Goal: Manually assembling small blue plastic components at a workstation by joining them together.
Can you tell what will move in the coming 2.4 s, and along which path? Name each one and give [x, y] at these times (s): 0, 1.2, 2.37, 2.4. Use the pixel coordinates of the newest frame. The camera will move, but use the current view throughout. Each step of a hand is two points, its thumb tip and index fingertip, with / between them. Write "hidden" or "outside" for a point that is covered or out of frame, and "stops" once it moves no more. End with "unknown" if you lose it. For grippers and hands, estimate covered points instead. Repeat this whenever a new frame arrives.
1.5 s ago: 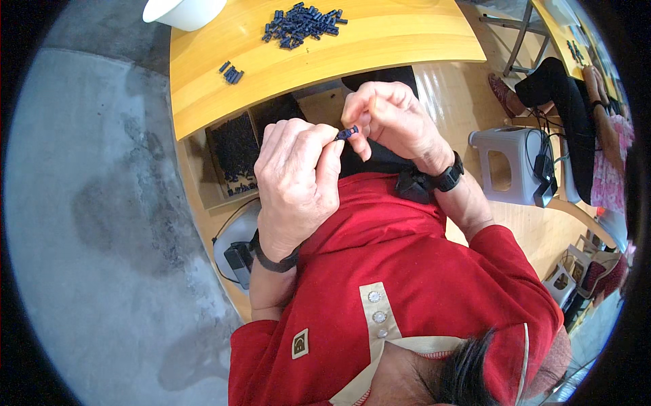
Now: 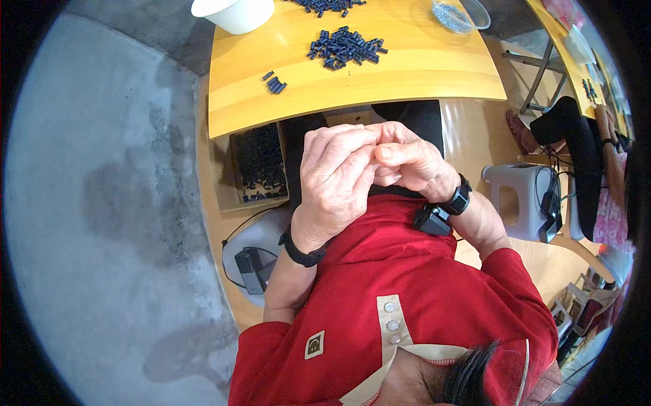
left hand: [374, 156]/[376, 147] [284, 95]/[279, 93] [268, 135]/[263, 121] [268, 135]/[263, 122]
right hand: [374, 149]/[366, 153] [397, 115]/[389, 124] [472, 133]/[476, 131] [475, 133]/[479, 132]

